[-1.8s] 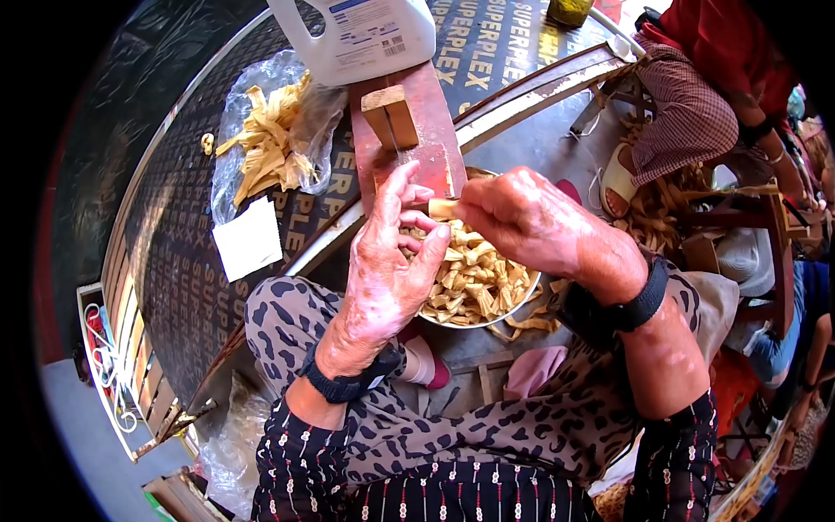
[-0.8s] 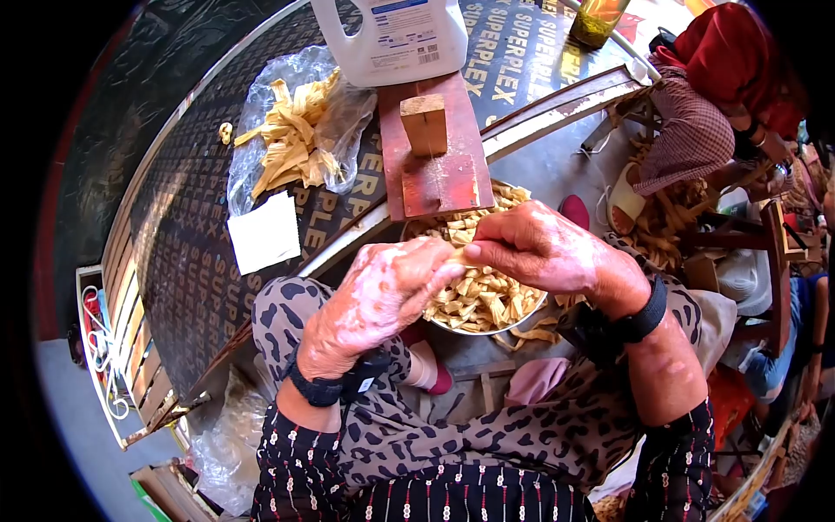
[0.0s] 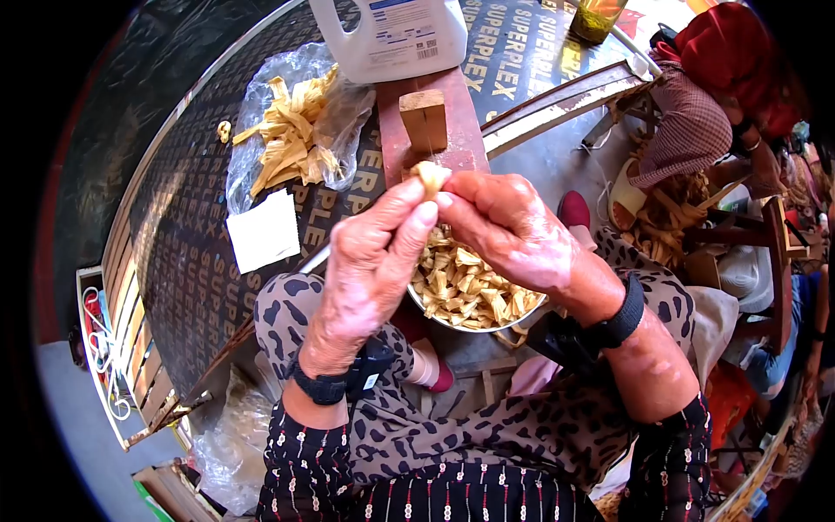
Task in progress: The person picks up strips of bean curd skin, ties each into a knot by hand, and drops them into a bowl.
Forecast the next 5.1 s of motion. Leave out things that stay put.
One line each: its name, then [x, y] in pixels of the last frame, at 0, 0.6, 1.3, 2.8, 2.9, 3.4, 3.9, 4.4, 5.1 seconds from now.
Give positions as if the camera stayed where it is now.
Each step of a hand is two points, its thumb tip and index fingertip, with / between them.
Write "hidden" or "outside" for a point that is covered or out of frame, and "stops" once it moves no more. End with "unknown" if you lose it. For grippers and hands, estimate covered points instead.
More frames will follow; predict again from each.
short bean curd skin strip: [429, 176] [438, 179] [429, 203] [430, 242] [437, 238] [446, 237] [448, 243] [462, 244] [442, 239]
left hand: [431, 209]/[433, 176] [437, 226]/[425, 203] [396, 194]/[397, 186] [401, 255]/[415, 242] [392, 231]/[407, 253] [441, 247]/[448, 246] [405, 247]/[411, 246] [418, 259]/[434, 208] [415, 235]/[414, 239]
right hand: [439, 195]/[439, 207] [447, 183]/[438, 215] [435, 219]/[454, 227] [442, 259]/[466, 256] [449, 254]/[476, 252] [461, 253]/[476, 233] [486, 266]/[480, 220] [500, 255]/[512, 250] [472, 249]/[489, 248]

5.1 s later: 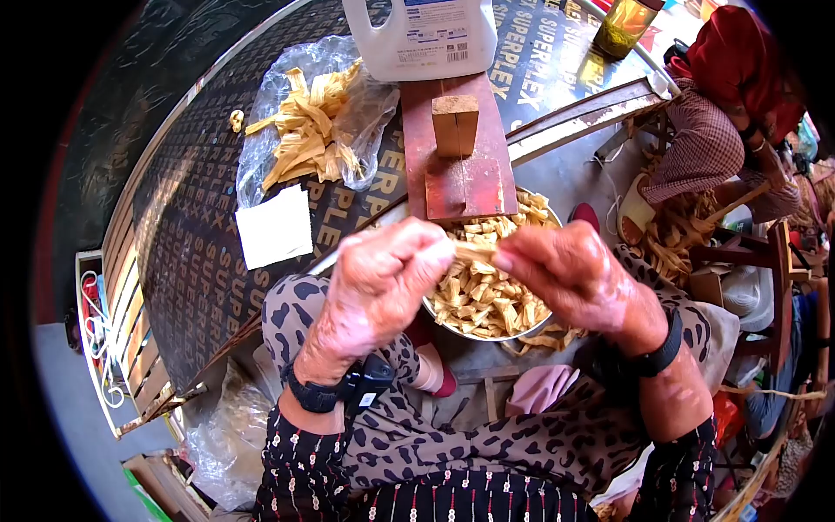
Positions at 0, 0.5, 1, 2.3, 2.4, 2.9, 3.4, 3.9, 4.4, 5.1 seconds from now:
short bean curd skin strip: [474, 251] [458, 166] [498, 163] [599, 130] [583, 137] [531, 203] [482, 190] [469, 210] [462, 229] [468, 223]
left hand: [447, 245]/[444, 248] [436, 160]/[435, 170] [419, 157]/[416, 173] [519, 267]/[524, 243] [531, 276]/[530, 232] [512, 254]/[519, 263] [439, 204]/[434, 197] [466, 238]/[463, 208] [462, 239]/[455, 170] [464, 239]/[461, 226]
right hand: [504, 263]/[519, 263] [489, 168]/[504, 174] [501, 166]/[522, 178] [613, 118]/[578, 137] [588, 142]/[556, 161] [543, 185]/[507, 198] [500, 189]/[466, 200] [484, 219]/[471, 226] [478, 238]/[478, 271] [478, 223]/[475, 263]

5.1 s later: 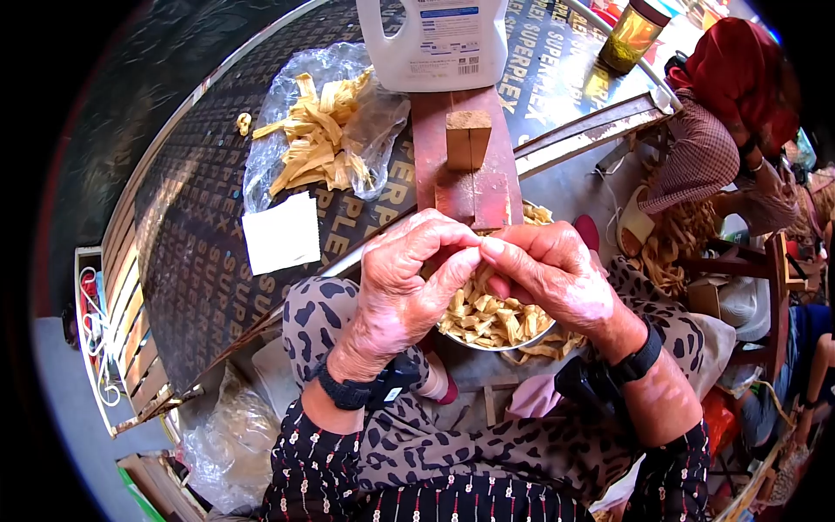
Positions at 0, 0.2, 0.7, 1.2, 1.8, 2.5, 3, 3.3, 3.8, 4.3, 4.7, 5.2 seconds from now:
short bean curd skin strip: [480, 238] [469, 239] [488, 227] [473, 180] [514, 223] hidden hidden hidden hidden hidden hidden hidden
long bean curd skin strip: [541, 351] [541, 351] [541, 351] [541, 351] [541, 351] [541, 351] [541, 351] [541, 351] [555, 355] [598, 382] outside hidden
left hand: [476, 253]/[473, 240] [474, 253]/[468, 230] [467, 236]/[469, 216] [446, 184]/[447, 178] [485, 237]/[489, 223] [307, 133]/[301, 107] [536, 380]/[541, 374] [513, 377]/[512, 374] [507, 383]/[509, 379] [548, 430]/[543, 426] outside/[550, 518] outside
right hand: [491, 238]/[485, 276] [485, 237]/[476, 264] [509, 197]/[491, 207] [499, 160]/[493, 182] [502, 204]/[486, 202] [562, 193]/[544, 190] [683, 194]/[658, 187] [712, 214]/[689, 200] [696, 213]/[669, 202] [633, 238]/[619, 233] [579, 419]/[564, 388] outside

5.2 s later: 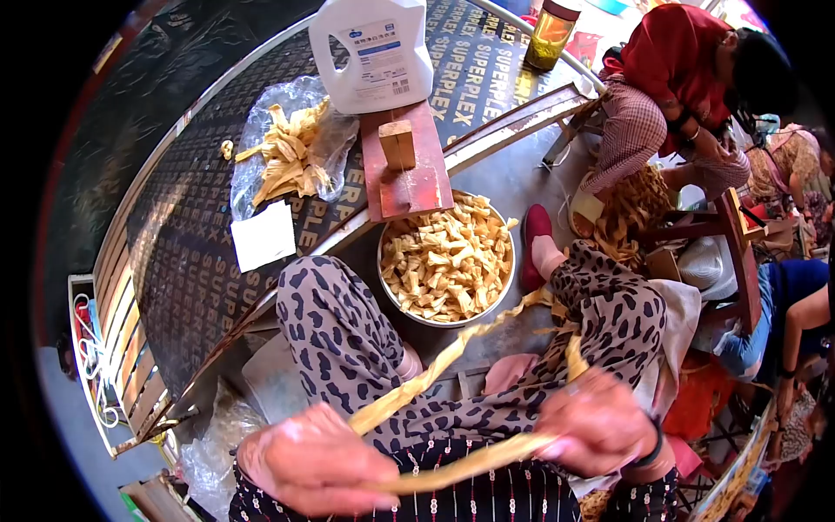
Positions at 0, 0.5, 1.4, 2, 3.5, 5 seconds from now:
long bean curd skin strip: [444, 475] [428, 358] [376, 438] [436, 444] [429, 421] [427, 406]
left hand: [391, 502]/[378, 489] [194, 404]/[174, 372] [328, 449]/[329, 414] [382, 468]/[393, 440] [412, 430]/[413, 412] [401, 406]/[396, 416]
right hand: [534, 446]/[537, 435] [717, 269]/[700, 289] [501, 434]/[501, 416] [483, 448]/[476, 424] [465, 437]/[456, 416] [457, 412]/[474, 409]

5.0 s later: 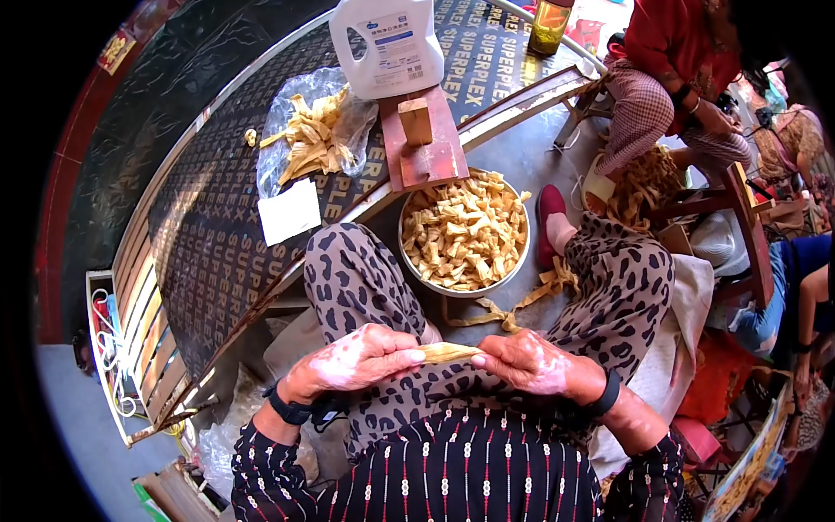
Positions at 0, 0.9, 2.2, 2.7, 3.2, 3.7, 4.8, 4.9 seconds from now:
long bean curd skin strip: [447, 352] [427, 348] [473, 316] [462, 328] [457, 332] [454, 348] [463, 339] [466, 345]
left hand: [422, 352]/[417, 367] [389, 342]/[387, 369] [465, 354]/[474, 340] [440, 329]/[444, 319] [447, 335]/[449, 316] [453, 358]/[457, 333] [458, 341]/[472, 343] [457, 344]/[471, 346]
right hand: [477, 358]/[493, 359] [465, 356]/[467, 362] [485, 322]/[470, 339] [473, 333]/[464, 338] [463, 344]/[470, 343] [464, 355]/[463, 351] [489, 343]/[486, 321] [488, 349]/[488, 326]

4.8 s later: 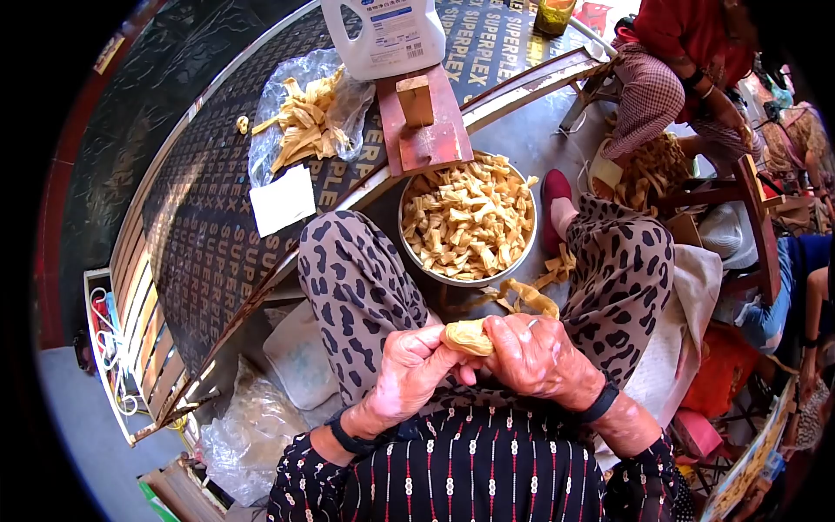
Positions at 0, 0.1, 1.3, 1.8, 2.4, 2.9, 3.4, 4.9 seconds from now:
long bean curd skin strip: [468, 338] [471, 344] [473, 354] [479, 337] [484, 346] [485, 387] [438, 148] [498, 134]
left hand: [463, 341]/[478, 342] [462, 344]/[477, 345] [437, 371]/[441, 353] [473, 348]/[477, 322] [460, 354]/[486, 324] [445, 386]/[438, 387] [398, 135]/[400, 154] [477, 202]/[477, 201]
right hand: [496, 341]/[494, 318] [495, 348]/[496, 324] [521, 365]/[525, 359] [518, 349]/[535, 350] [515, 352]/[531, 356] [521, 385]/[523, 384] [468, 142]/[485, 159] [504, 132]/[518, 149]

